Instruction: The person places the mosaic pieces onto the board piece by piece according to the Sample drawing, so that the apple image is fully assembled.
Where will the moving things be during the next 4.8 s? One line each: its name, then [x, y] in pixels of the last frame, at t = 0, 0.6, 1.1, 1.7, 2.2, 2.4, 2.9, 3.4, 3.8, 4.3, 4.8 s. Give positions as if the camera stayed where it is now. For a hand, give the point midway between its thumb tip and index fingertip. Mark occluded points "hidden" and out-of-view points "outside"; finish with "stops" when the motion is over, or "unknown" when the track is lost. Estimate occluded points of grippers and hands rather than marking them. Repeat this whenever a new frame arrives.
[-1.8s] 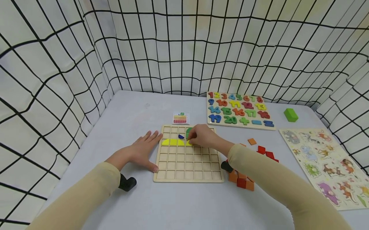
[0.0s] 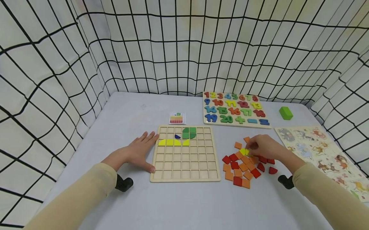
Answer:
yellow mosaic piece: [247, 152] [248, 151] [214, 141] [193, 142] stops
yellow mosaic piece: [243, 151] [243, 151] [243, 151] [243, 151] [243, 151] [243, 151] [243, 151] [242, 151] [245, 151] [220, 137] [201, 142]
right hand: [238, 151] [239, 151] [209, 140] [187, 140] [186, 141] [188, 140] [221, 143] [233, 151] [234, 151] [211, 137] [194, 140]

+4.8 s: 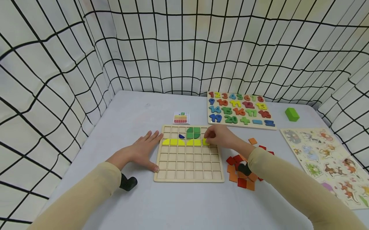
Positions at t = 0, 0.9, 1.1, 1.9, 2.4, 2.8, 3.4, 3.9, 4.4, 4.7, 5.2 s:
orange square tile: hidden hidden hidden [242, 145] [227, 143] [207, 148] stops
orange square tile: [244, 156] [244, 156] [244, 156] [244, 156] [244, 156] hidden hidden hidden [243, 156] [246, 154] [226, 148]
right hand: [198, 140] [201, 138] [213, 136] [234, 145] [220, 142] [200, 145] [198, 149] [218, 145] [234, 155] [235, 154] [219, 147]

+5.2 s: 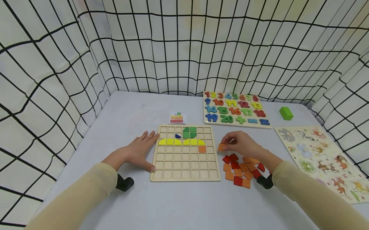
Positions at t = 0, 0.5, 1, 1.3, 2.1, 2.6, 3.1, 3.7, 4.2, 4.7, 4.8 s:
orange square tile: [222, 147] [204, 155] stops
orange square tile: [248, 140] [248, 140] [248, 140] [248, 140] [247, 139] [240, 138] [204, 144] [194, 149] stops
right hand: [214, 146] [197, 152] [195, 155] [199, 150] [239, 140] [232, 138] [199, 142] [187, 147] [186, 148] [194, 144] [205, 144]

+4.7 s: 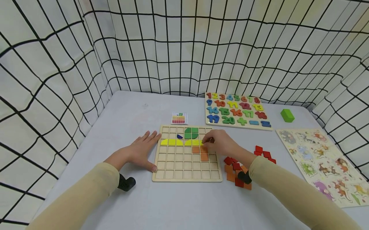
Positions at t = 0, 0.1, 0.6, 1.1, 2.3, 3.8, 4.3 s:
orange square tile: hidden hidden [248, 160] [248, 159] [196, 156] stops
right hand: [196, 145] [206, 145] [236, 158] [238, 159] [188, 155] [243, 153] [246, 162]

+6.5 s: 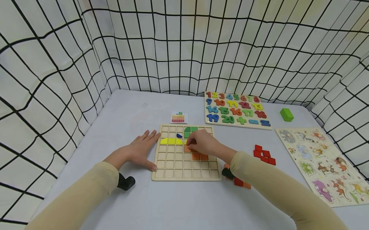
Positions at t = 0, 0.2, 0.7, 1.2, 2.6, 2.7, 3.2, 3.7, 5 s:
orange square tile: [252, 168] [252, 168] [252, 168] [252, 168] [239, 152] [230, 152] [192, 153] [188, 156] [188, 156]
right hand: [180, 147] [180, 147] [190, 145] [227, 157] [230, 152] [222, 150] [184, 150] [179, 154] [231, 163]

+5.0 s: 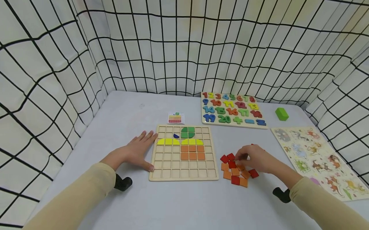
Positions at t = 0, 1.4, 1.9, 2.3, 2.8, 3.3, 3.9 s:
orange square tile: [241, 166] [200, 149] [179, 149] [177, 149] stops
right hand: [228, 162] [193, 147] [173, 146] [169, 146] [169, 147] [175, 145] [220, 152]

